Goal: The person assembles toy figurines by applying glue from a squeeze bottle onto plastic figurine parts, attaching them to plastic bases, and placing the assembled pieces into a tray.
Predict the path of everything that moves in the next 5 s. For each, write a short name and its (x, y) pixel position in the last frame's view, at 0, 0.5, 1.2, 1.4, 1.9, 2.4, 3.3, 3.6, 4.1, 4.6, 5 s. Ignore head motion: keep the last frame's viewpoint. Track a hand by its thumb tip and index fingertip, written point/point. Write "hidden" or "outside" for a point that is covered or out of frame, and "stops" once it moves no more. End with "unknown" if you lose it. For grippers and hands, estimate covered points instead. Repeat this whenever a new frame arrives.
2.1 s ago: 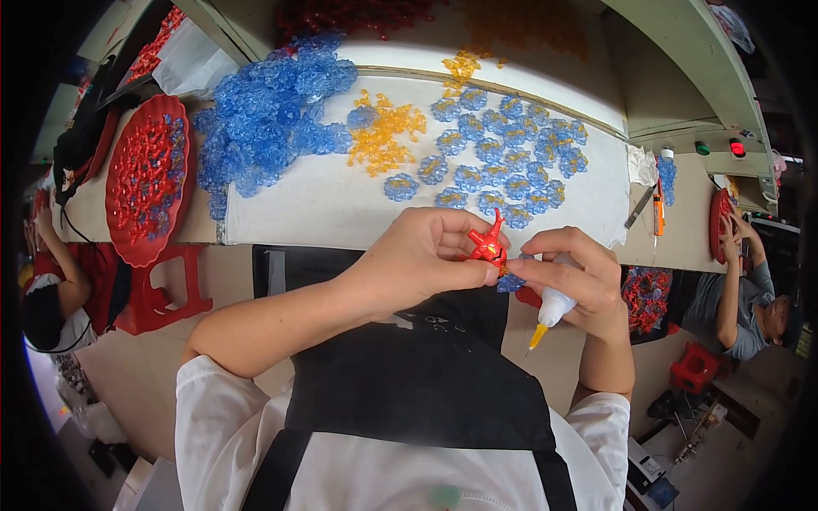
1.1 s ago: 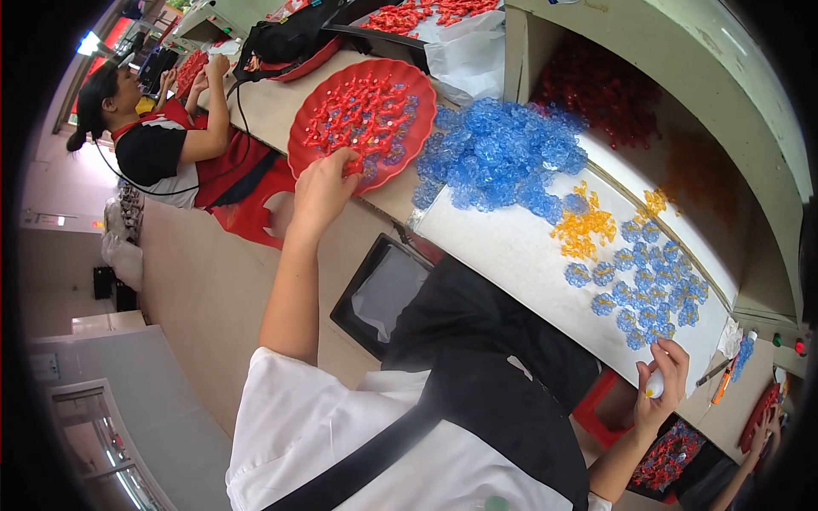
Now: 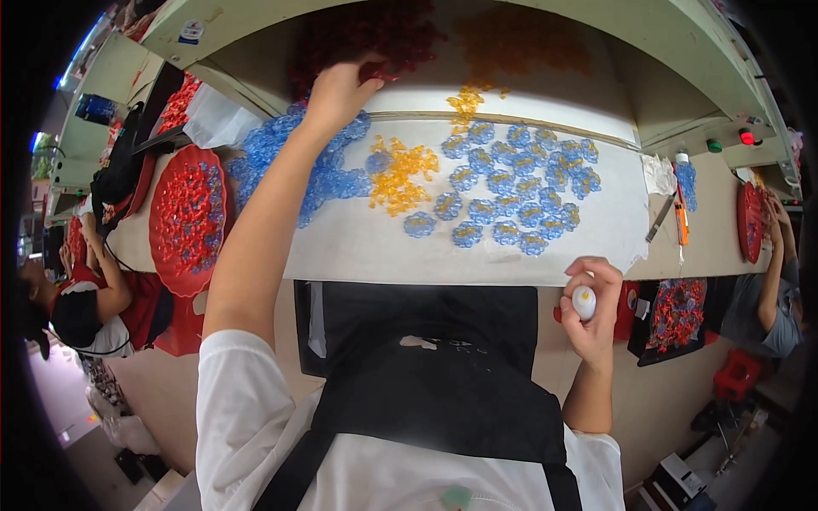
glue squeeze bottle with yellow nozzle: (584, 301) (589, 284) (551, 343) (547, 344) (563, 344) (550, 332) (602, 162) (615, 166) (551, 271) (571, 321) (567, 327)
red plastic figurine: (372, 72) (444, 209) (457, 260) (458, 261) (462, 262) (464, 263) (436, 252) (447, 253) (488, 265) (485, 289) (486, 291)
blue plastic base: (589, 151) (589, 151) (589, 151) (589, 151) (589, 151) (589, 151) (588, 146) (595, 160) (518, 254) (519, 311) (518, 314)
left hand: (373, 77)/(374, 55) (441, 219)/(451, 197) (460, 277)/(455, 250) unknown
right hand: (566, 301)/(583, 265) (572, 302)/(594, 260) (507, 362)/(562, 333) (505, 370)/(558, 330) (520, 376)/(579, 332) (509, 357)/(561, 319) (593, 165)/(591, 146) (603, 167)/(603, 149) (509, 277)/(508, 254) (520, 318)/(524, 296) (521, 317)/(520, 297)

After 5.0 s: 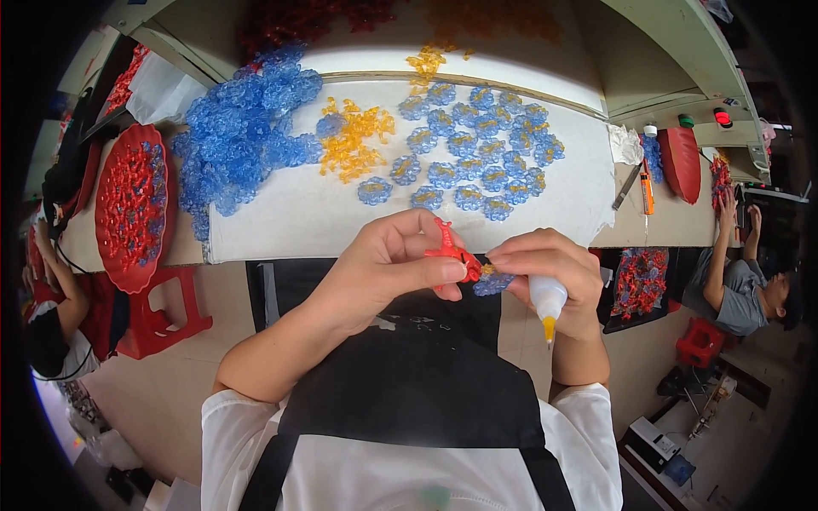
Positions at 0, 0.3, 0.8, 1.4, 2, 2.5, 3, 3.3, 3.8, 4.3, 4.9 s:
glue squeeze bottle with yellow nozzle: (547, 295) (547, 298) (541, 297) (542, 290) (534, 296) (527, 292) (460, 277) (512, 245) (510, 261) stops
red plastic figurine: (456, 258) (455, 259) (457, 258) (467, 243) (464, 242) (455, 241) (375, 238) (128, 187) (153, 178) hidden hidden
blue plastic base: (492, 282) (490, 286) (485, 290) (490, 278) (481, 280) (471, 280) (398, 266) (160, 168) hidden hidden hidden
left hand: (458, 265)/(449, 256) (458, 265)/(448, 260) (466, 262)/(451, 259) (478, 263)/(475, 246) (472, 273)/(471, 250) (467, 271)/(466, 251) (383, 243)/(395, 241) (139, 185)/(134, 177) (164, 178)/(153, 168) (143, 173)/(146, 157) (166, 173)/(163, 153)
right hand: (495, 286)/(495, 264) (499, 286)/(498, 263) (502, 288)/(495, 272) (508, 277)/(502, 263) (500, 274)/(495, 259) (496, 280)/(490, 264) (436, 256)/(414, 244) (478, 231)/(476, 207) (481, 245)/(475, 224) (482, 245)/(479, 224) (485, 251)/(482, 229)

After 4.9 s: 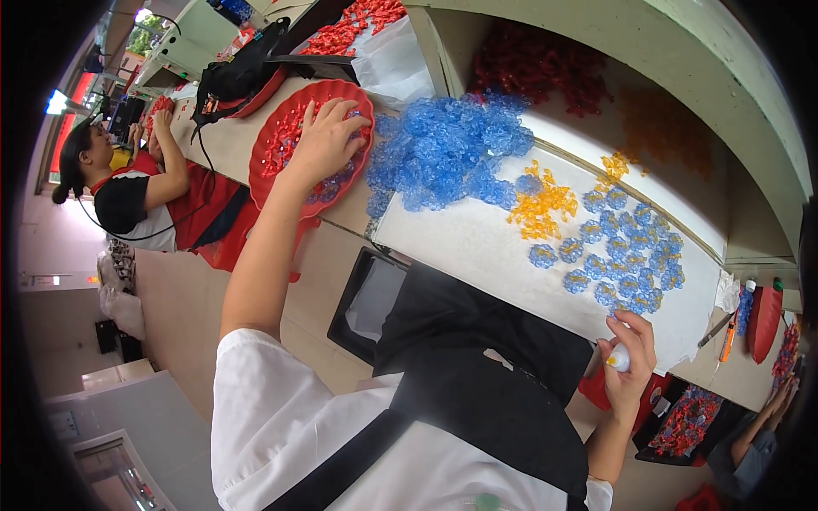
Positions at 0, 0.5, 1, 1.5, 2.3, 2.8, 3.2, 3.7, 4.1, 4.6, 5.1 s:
glue squeeze bottle with yellow nozzle: (619, 356) (613, 355) (611, 359) (607, 357) (633, 372) (642, 353) (650, 382) (620, 396) (618, 393) (624, 391) (680, 344)
red plastic figurine: hidden hidden hidden hidden hidden (575, 215) (569, 295) (573, 312) (574, 311) (574, 311) (545, 273)
left hand: (359, 140)/(363, 122) (346, 158)/(349, 149) (352, 156)/(360, 145) (344, 160)/(340, 158) (593, 107)/(603, 97) (579, 223)/(584, 213) (563, 296)/(572, 283) (568, 319)/(575, 298) (570, 322)/(577, 303) (567, 313)/(575, 302) (533, 265)/(548, 260)
right hand: (601, 340)/(609, 322) (595, 339)/(604, 320) (592, 345)/(603, 325) (587, 344)/(597, 323) (615, 356)/(627, 339) (632, 360)/(650, 333) (627, 393)/(667, 371) (582, 404)/(631, 385) (581, 403)/(628, 386) (587, 397)/(634, 381) (666, 338)/(684, 331)

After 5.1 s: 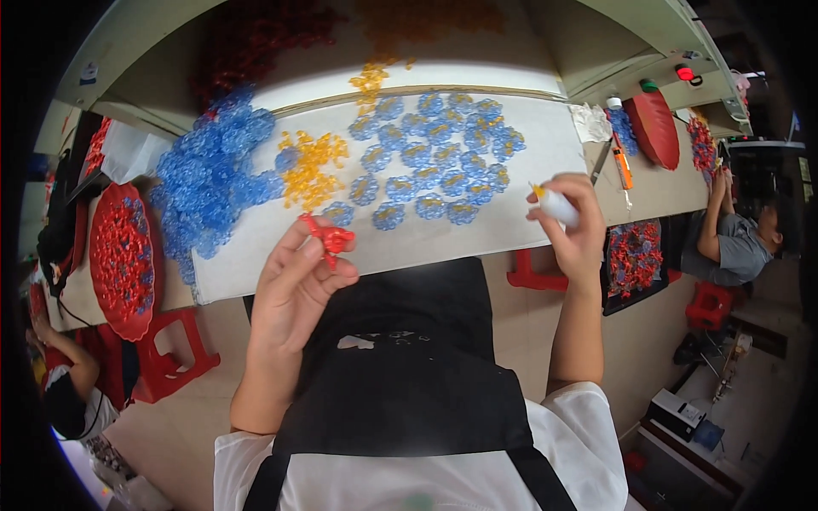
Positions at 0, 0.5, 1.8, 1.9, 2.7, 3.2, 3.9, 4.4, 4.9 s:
glue squeeze bottle with yellow nozzle: (557, 207) (545, 182) (500, 294) (500, 296) (494, 315) (491, 315) (448, 307) (471, 276) (463, 292)
red plastic figurine: (329, 239) (335, 240) (405, 274) (405, 274) (416, 281) (412, 267) (376, 267) (96, 327) hidden
blue plastic base: (507, 143) (526, 167) (438, 294) (439, 294) (436, 314) (434, 301) (396, 301) (106, 311) hidden
left hand: (307, 241)/(326, 223) (316, 243)/(331, 224) (399, 280)/(416, 263) (399, 279)/(416, 264) (412, 282)/(428, 273) (421, 297)/(431, 259) (382, 289)/(395, 267) (101, 318)/(94, 316) (104, 309)/(95, 306)
right hand: (537, 210)/(552, 192) (532, 189)/(531, 168) (449, 293)/(444, 273) (450, 292)/(443, 273) (460, 305)/(438, 293) (458, 295)/(439, 281) (424, 291)/(399, 283) (441, 262)/(428, 247) (435, 276)/(420, 258)

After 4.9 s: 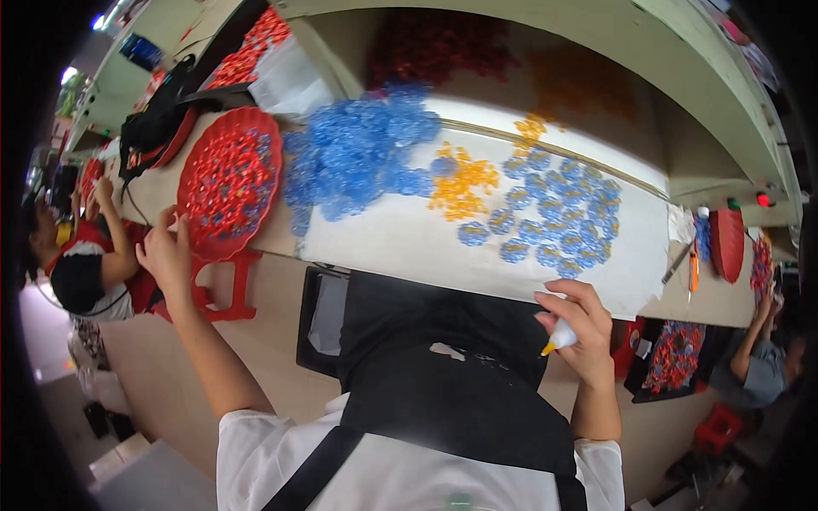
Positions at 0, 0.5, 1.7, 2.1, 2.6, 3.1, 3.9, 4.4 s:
glue squeeze bottle with yellow nozzle: (564, 333) (595, 346) (608, 313) (608, 316) (628, 346) (600, 363) (602, 359) (619, 353)
red plastic figurine: hidden hidden (519, 247) (521, 251) (520, 268) (527, 285) (525, 284) (515, 272)
left hand: (188, 210)/(178, 202) (502, 71)/(515, 63) (511, 258)/(530, 217) (520, 259)/(527, 233) (522, 279)/(532, 251) (525, 303)/(537, 274) (524, 296)/(534, 277) (508, 269)/(523, 264)
right hand: (543, 314)/(544, 294) (574, 327)/(582, 310) (601, 329)/(618, 294) (600, 330)/(616, 296) (606, 370)/(641, 336) (563, 382)/(612, 355) (566, 377)/(615, 350) (589, 357)/(637, 342)

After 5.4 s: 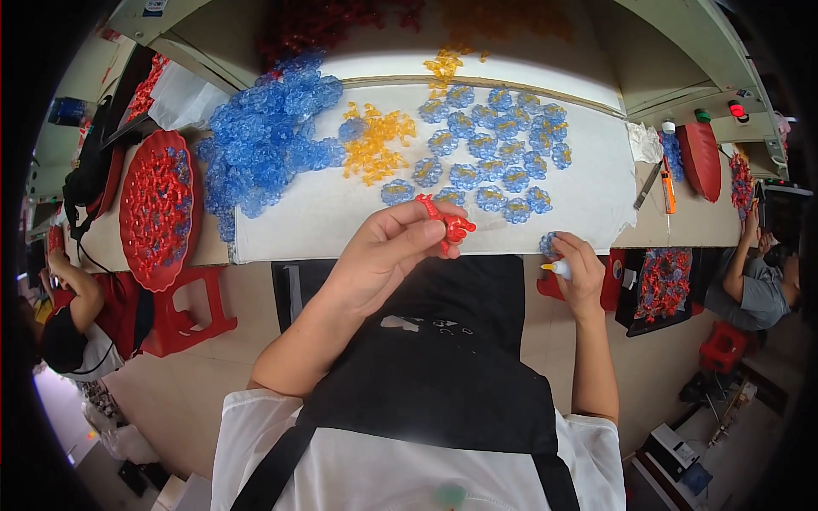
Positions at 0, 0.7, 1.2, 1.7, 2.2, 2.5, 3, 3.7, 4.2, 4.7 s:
glue squeeze bottle with yellow nozzle: (562, 268) (567, 296) (559, 296) (557, 299) (550, 306) (543, 313) (541, 293) (525, 294) (507, 290) (559, 269)
red plastic figurine: (447, 226) (469, 264) (470, 266) (469, 269) (473, 264) (476, 270) (470, 248) (462, 246) (437, 247) (175, 231)
blue plastic base: (550, 244) (512, 291) (504, 289) (500, 294) (498, 294) (496, 301) (496, 280) (484, 279) (463, 268) hidden
left hand: (436, 224)/(459, 214) (467, 267)/(485, 255) (471, 267)/(488, 259) (470, 266)/(488, 267) (480, 263)/(491, 267) (484, 269)/(494, 272) (477, 273)/(488, 253) (471, 274)/(482, 254) (443, 273)/(453, 247) (177, 237)/(175, 220)
right hand: (556, 257)/(557, 238) (514, 292)/(517, 272) (511, 290)/(509, 268) (514, 294)/(505, 275) (520, 295)/(506, 277) (524, 298)/(505, 281) (510, 281)/(499, 262) (508, 280)/(493, 264) (487, 272)/(472, 261) (528, 251)/(531, 230)

